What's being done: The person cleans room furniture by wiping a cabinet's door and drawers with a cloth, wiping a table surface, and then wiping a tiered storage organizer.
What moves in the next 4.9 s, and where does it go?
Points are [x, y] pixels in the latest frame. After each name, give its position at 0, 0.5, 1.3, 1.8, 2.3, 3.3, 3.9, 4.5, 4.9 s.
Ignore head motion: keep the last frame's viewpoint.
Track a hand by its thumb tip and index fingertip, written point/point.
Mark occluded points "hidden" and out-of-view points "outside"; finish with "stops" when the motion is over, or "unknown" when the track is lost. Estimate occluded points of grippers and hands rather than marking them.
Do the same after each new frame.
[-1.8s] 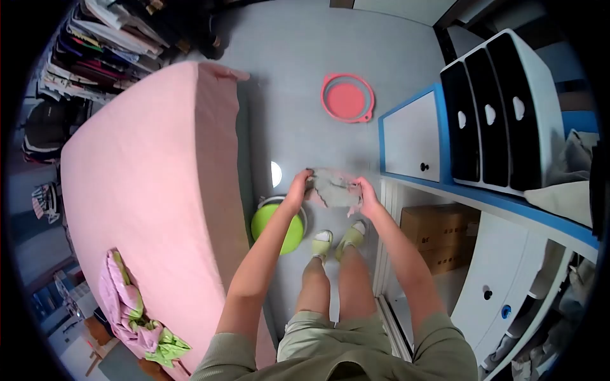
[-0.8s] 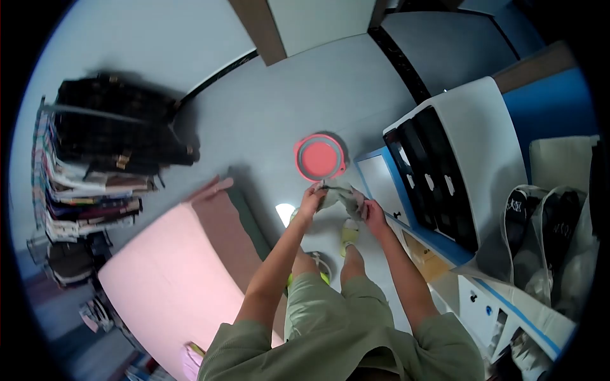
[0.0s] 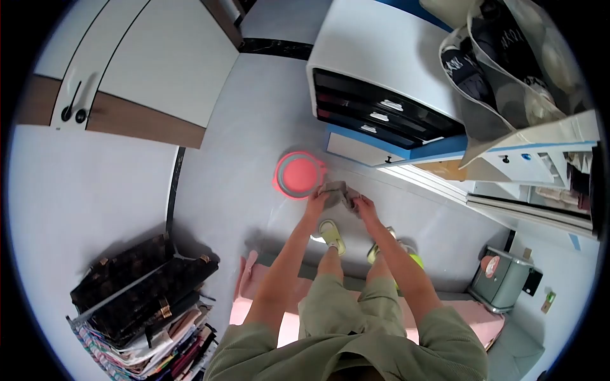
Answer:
pink and gray cloth: [339, 194] [362, 172] [366, 145] [364, 141] [349, 134] [357, 137] [379, 142] [352, 141] [346, 138]
left hand: [327, 192]/[327, 185] [343, 168]/[343, 163] [342, 140]/[342, 136] [359, 141]/[355, 136] [345, 135]/[343, 128] [352, 137]/[351, 130] [371, 147]/[372, 138] [349, 146]/[343, 136] [347, 140]/[338, 131]
right hand: [353, 198]/[349, 200] [380, 182]/[379, 177] [384, 146]/[386, 141] [380, 152]/[373, 146] [359, 150]/[358, 140] [369, 149]/[366, 142] [384, 156]/[381, 149] [360, 152]/[354, 146] [352, 149]/[345, 144]

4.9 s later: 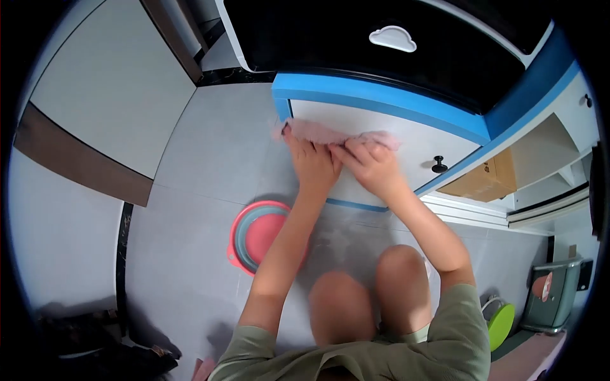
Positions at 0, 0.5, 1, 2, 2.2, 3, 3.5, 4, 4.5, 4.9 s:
pink and gray cloth: [334, 136] [345, 115] [334, 158] [430, 126] [447, 138] [438, 179] [435, 174] [391, 178] [363, 173] [368, 143]
left hand: [339, 143]/[314, 125] [345, 132]/[320, 108] [336, 164]/[320, 145] [423, 152]/[415, 126] [421, 161]/[434, 140] [420, 197]/[432, 182] [420, 187]/[425, 172] [386, 193]/[385, 177] [369, 182]/[360, 170] [372, 153]/[352, 135]
right hand: [351, 158]/[334, 145] [369, 143]/[353, 127] [362, 179]/[346, 166] [442, 165]/[437, 146] [463, 173]/[456, 155] [442, 195]/[445, 191] [436, 188]/[440, 176] [404, 199]/[399, 183] [382, 204]/[372, 187] [376, 174]/[376, 153]

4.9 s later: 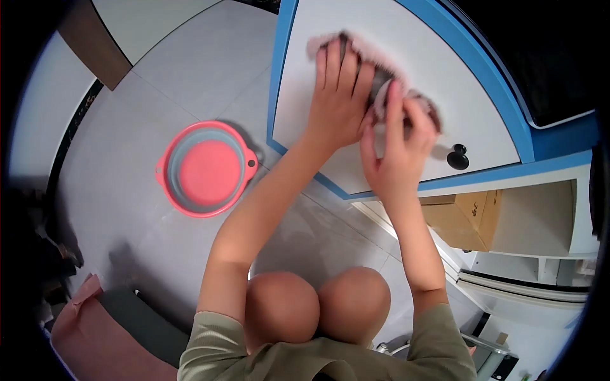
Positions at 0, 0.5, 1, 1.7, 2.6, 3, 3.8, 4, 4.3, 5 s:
pink and gray cloth: [381, 78] [303, 111] [319, 72] [335, 92] [395, 145] [351, 174] [369, 193] [362, 186] [330, 150] [289, 144]
left hand: [377, 99]/[365, 61] [306, 122]/[294, 96] [338, 94]/[314, 62] [356, 119]/[337, 89] [394, 169]/[393, 139] [343, 194]/[350, 176] [361, 212]/[362, 192] [360, 211]/[355, 190] [337, 173]/[330, 154] [316, 157]/[300, 146]
right hand: [372, 124]/[391, 86] [317, 150]/[309, 122] [324, 123]/[322, 92] [331, 139]/[334, 107] [381, 182]/[395, 159] [350, 207]/[355, 186] [369, 218]/[371, 203] [361, 216]/[362, 196] [336, 182]/[331, 162] [301, 165]/[291, 150]

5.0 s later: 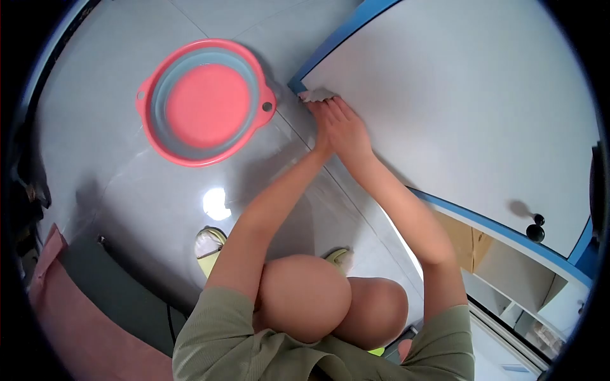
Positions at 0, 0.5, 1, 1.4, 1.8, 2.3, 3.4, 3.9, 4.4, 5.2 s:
pink and gray cloth: [318, 95] [331, 123] [343, 149] [363, 173] [410, 178] [496, 220] [562, 252] [546, 224] hidden hidden
left hand: [342, 118]/[327, 101] [349, 140]/[340, 120] [362, 174]/[355, 150] [373, 205]/[373, 179] [395, 209]/[408, 182] [455, 236]/[482, 224] [521, 268]/[544, 242] [501, 247]/[530, 221] [542, 227]/[587, 184] [539, 254]/[564, 234]
right hand: [331, 128]/[324, 105] [345, 156]/[338, 134] [357, 178]/[349, 156] [376, 201]/[371, 183] [418, 216]/[417, 199] [488, 235]/[496, 229] [548, 280]/[580, 270] [529, 246]/[558, 246] unknown

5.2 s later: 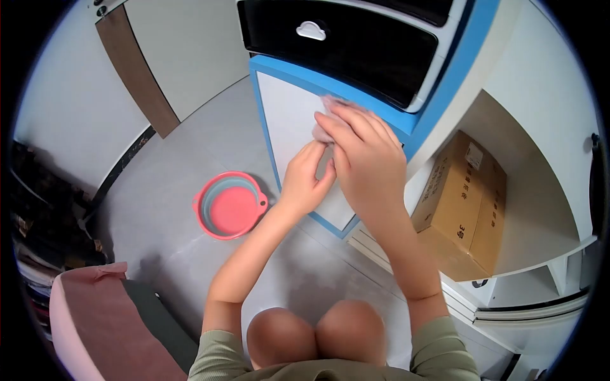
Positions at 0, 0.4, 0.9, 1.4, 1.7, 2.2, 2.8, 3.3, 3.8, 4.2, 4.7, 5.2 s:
pink and gray cloth: [329, 119] [401, 190] [404, 224] [342, 231] [300, 245] [239, 248] [206, 234] [173, 209] [134, 186] [151, 142] [221, 96] [186, 124]
white cabinet door with black knob: [305, 141] [305, 141] [316, 142] [297, 155] [270, 158] [236, 166] [213, 164] [160, 164] [160, 164] [167, 147] [188, 143] [208, 133]
left hand: [332, 163]/[332, 140] [362, 174]/[358, 152] [367, 177]/[356, 176] [326, 221]/[302, 205] [292, 224]/[262, 211] [200, 213]/[191, 191] [177, 205]/[172, 183] [171, 214]/[164, 201] [115, 182]/[102, 177] [157, 169]/[142, 142] [233, 118]/[211, 88] [208, 137]/[175, 115]
right hand: [339, 142]/[328, 116] [427, 200]/[431, 176] [424, 210]/[419, 190] [328, 231]/[329, 204] [295, 248]/[289, 217] [233, 245]/[219, 229] [197, 224]/[192, 218] [159, 198]/[152, 186] [148, 157]/[136, 156] [156, 157]/[150, 137] [234, 93]/[225, 84] [195, 128]/[184, 112]

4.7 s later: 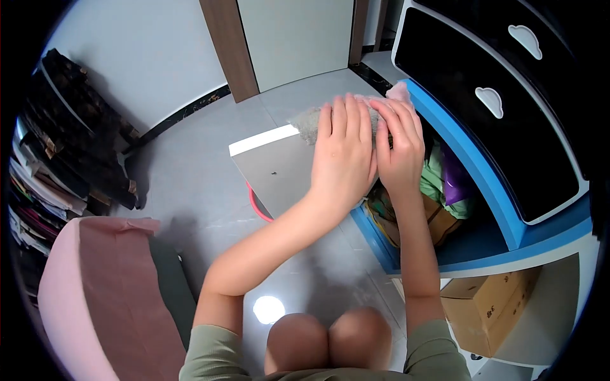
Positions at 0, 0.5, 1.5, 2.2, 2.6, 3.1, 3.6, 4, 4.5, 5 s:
pink and gray cloth: [367, 116] [313, 132] [264, 158] [261, 169] [270, 152] [304, 184] [324, 145] [333, 159] [354, 161] [387, 127]
white cabinet door with black knob: [315, 162] [352, 167] [310, 173] [309, 176] [319, 179] [319, 159] [329, 163] [326, 159] [328, 154] [343, 161]
left hand: [369, 147]/[359, 101] [332, 156]/[302, 114] [280, 186]/[246, 164] [283, 192]/[258, 169] [283, 174]/[265, 150] [301, 201]/[300, 181] [324, 170]/[318, 146] [329, 187]/[331, 161] [347, 182]/[360, 159] [378, 155]/[387, 125]
right hand: [384, 121]/[378, 104] [324, 141]/[319, 118] [269, 196]/[254, 176] [273, 203]/[262, 178] [276, 194]/[271, 160] [306, 211]/[306, 187] [316, 182]/[327, 150] [328, 195]/[338, 165] [343, 190]/[363, 161] [373, 158]/[394, 126]

